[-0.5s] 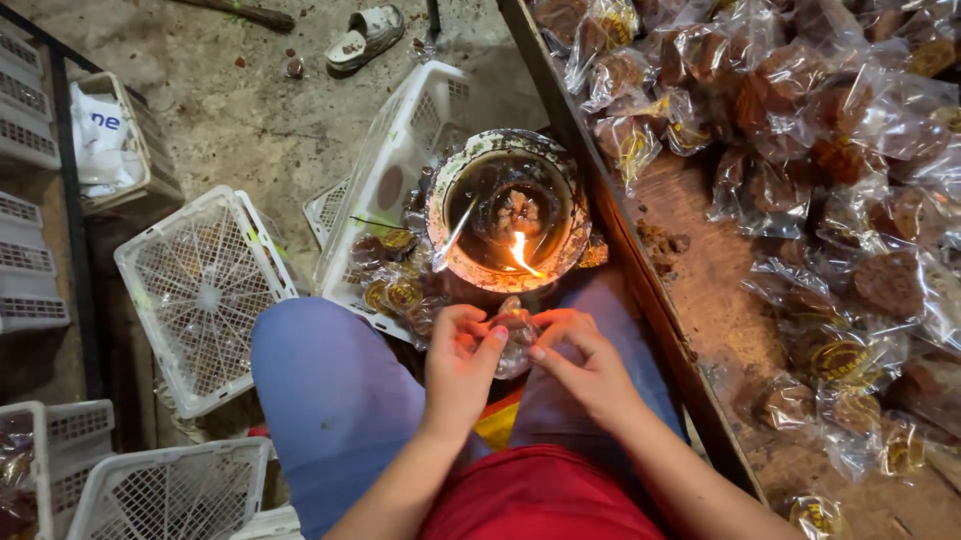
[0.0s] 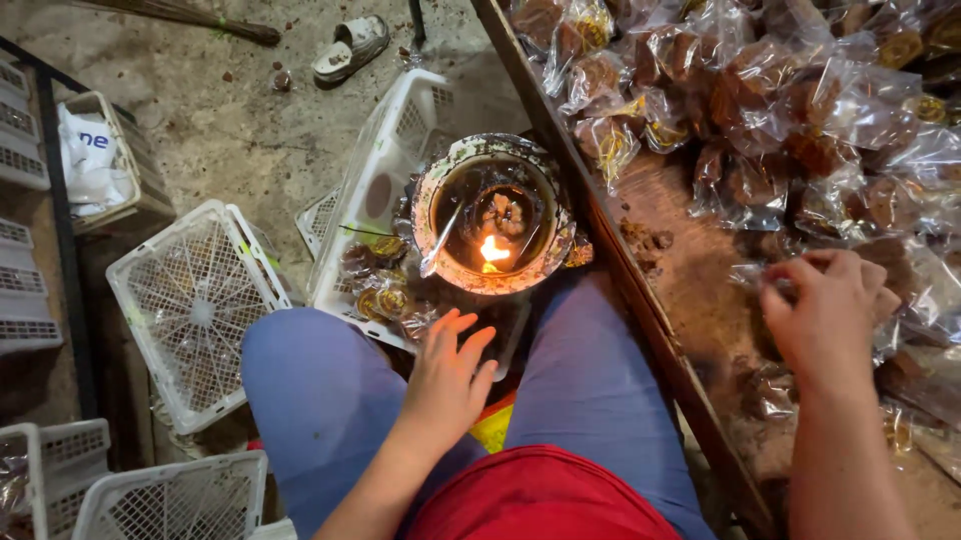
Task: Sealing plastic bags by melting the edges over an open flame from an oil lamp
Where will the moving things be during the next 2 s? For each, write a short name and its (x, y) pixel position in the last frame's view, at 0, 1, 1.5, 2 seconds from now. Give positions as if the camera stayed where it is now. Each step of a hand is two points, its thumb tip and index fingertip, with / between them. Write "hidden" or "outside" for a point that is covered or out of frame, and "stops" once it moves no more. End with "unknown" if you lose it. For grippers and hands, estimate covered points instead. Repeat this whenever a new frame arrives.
clear plastic bag of brown sugar: (773, 285) (511, 303) (497, 364) hidden
left hand: (489, 364)/(488, 331) (528, 329)/(523, 317) (509, 379)/(505, 335) (406, 338)/(355, 288)
right hand: (764, 284)/(773, 268) (512, 270)/(535, 266) (522, 328)/(538, 319) (473, 389)/(476, 366)

